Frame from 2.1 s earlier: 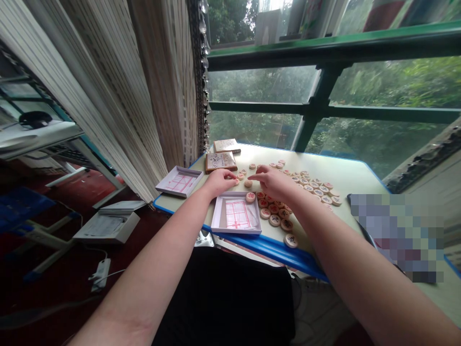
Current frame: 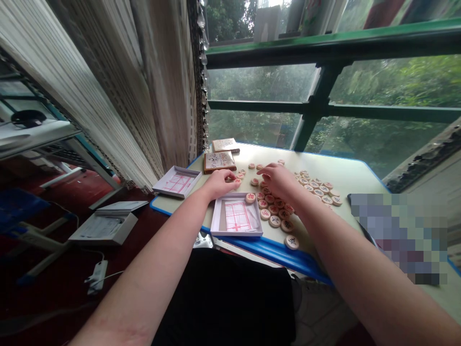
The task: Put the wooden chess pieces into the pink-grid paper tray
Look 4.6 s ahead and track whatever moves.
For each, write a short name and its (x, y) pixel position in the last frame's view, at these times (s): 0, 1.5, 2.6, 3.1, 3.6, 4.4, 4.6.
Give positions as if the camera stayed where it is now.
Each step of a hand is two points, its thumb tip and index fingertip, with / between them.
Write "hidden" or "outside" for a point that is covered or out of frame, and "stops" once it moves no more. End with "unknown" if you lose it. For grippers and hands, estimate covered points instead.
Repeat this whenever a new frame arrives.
round wooden chess piece with red character: (236, 182) (242, 185) (243, 205) (247, 205) (252, 201) stops
left hand: (239, 184)/(235, 181) (246, 189)/(241, 182) (241, 210)/(242, 202) (245, 206)/(241, 203) (249, 201)/(236, 197) (251, 204)/(234, 195) (251, 205)/(235, 195)
right hand: (263, 174)/(256, 173) (272, 172)/(263, 172) (269, 173)/(259, 174) stops

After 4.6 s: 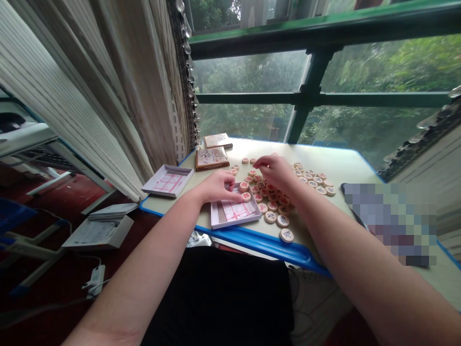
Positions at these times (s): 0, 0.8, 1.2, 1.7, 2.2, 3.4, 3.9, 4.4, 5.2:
left hand: (245, 200)/(228, 191) (248, 201)/(229, 192) (240, 180)/(229, 185) (240, 173)/(232, 182) (249, 175)/(233, 177) (249, 178)/(228, 173) (243, 189)/(240, 186) (241, 187)/(244, 187) (241, 187)/(245, 187)
right hand: (261, 166)/(252, 168) (261, 166)/(252, 169) (263, 177)/(260, 180) (270, 184)/(272, 185) (268, 186)/(276, 188) (267, 187)/(266, 188) (265, 192)/(263, 194) (265, 192)/(265, 193) (265, 191)/(264, 190)

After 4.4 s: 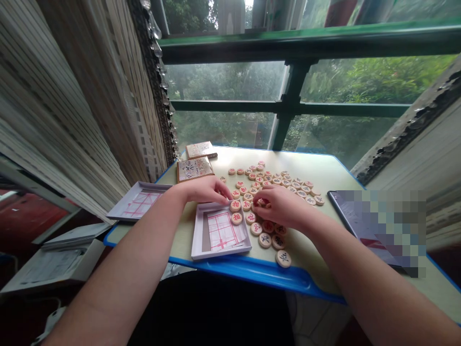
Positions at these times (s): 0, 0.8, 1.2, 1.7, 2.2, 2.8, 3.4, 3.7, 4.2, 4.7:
round wooden chess piece with red character: hidden hidden hidden (255, 200) (246, 210) (237, 218) (236, 217) stops
right hand: (254, 208)/(254, 208) (255, 207)/(253, 205) (256, 208)/(256, 209) (258, 196)/(252, 197) (252, 210)/(241, 208) (245, 233)/(233, 226) (241, 226)/(234, 222) (239, 222)/(236, 222) (238, 220)/(233, 221) (236, 215)/(235, 219)

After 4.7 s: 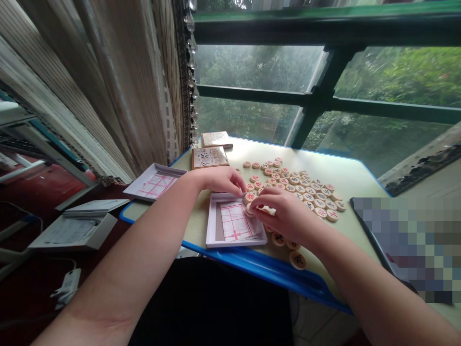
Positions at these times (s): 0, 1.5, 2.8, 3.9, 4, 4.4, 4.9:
round wooden chess piece with red character: hidden hidden (320, 214) (317, 215) (314, 214) (288, 197) (288, 195)
right hand: (252, 209)/(250, 213) (323, 189)/(318, 186) (325, 212)/(331, 218) (319, 213)/(327, 220) (317, 210)/(324, 216) (288, 198)/(289, 197) (287, 196)/(287, 196)

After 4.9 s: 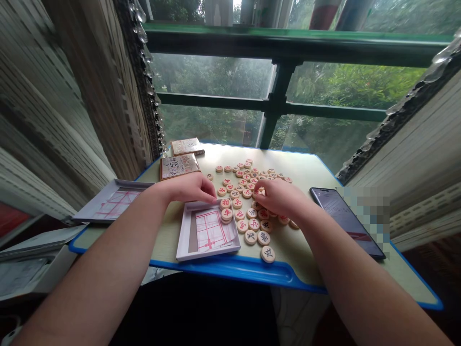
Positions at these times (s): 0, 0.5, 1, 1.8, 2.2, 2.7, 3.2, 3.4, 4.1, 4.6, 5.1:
round wooden chess piece with red character: (258, 193) (258, 194) (227, 234) (228, 240) stops
left hand: (217, 203)/(213, 203) (216, 203)/(213, 203) (215, 203)/(214, 203) (205, 171)/(204, 175) (203, 187)/(211, 183) (210, 186)/(212, 183) (210, 187)/(208, 183) (210, 187)/(206, 183) (210, 187)/(211, 185) (214, 187)/(209, 184) (214, 187)/(210, 183)
right hand: (256, 194)/(257, 194) (255, 192)/(258, 192) (227, 241)/(227, 237) (235, 205)/(230, 206) (245, 185)/(239, 183) (258, 183)/(248, 178) (265, 174)/(254, 175) (259, 179)/(249, 182) (257, 183)/(248, 186) (261, 181)/(258, 177) (279, 175)/(276, 169)

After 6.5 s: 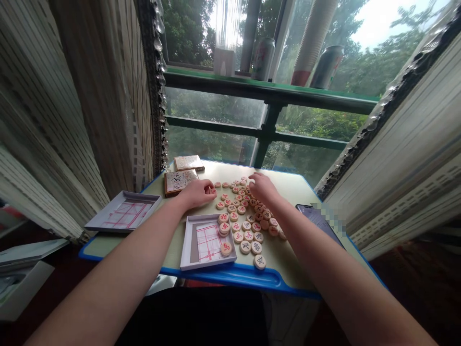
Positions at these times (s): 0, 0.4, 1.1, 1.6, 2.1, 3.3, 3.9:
round wooden chess piece with red character: hidden hidden hidden hidden (243, 181) (224, 231) (222, 231)
left hand: (217, 195)/(214, 192) (224, 198)/(214, 196) (223, 199)/(215, 196) (223, 198)/(217, 195) (223, 199)/(217, 196) (226, 192)/(221, 189) (218, 186)/(210, 186)
right hand: (253, 182)/(249, 178) (239, 182)/(241, 179) (249, 174)/(248, 174) (235, 180)/(243, 182) (240, 179)/(245, 180) (222, 245)/(221, 233) (217, 235)/(221, 231)

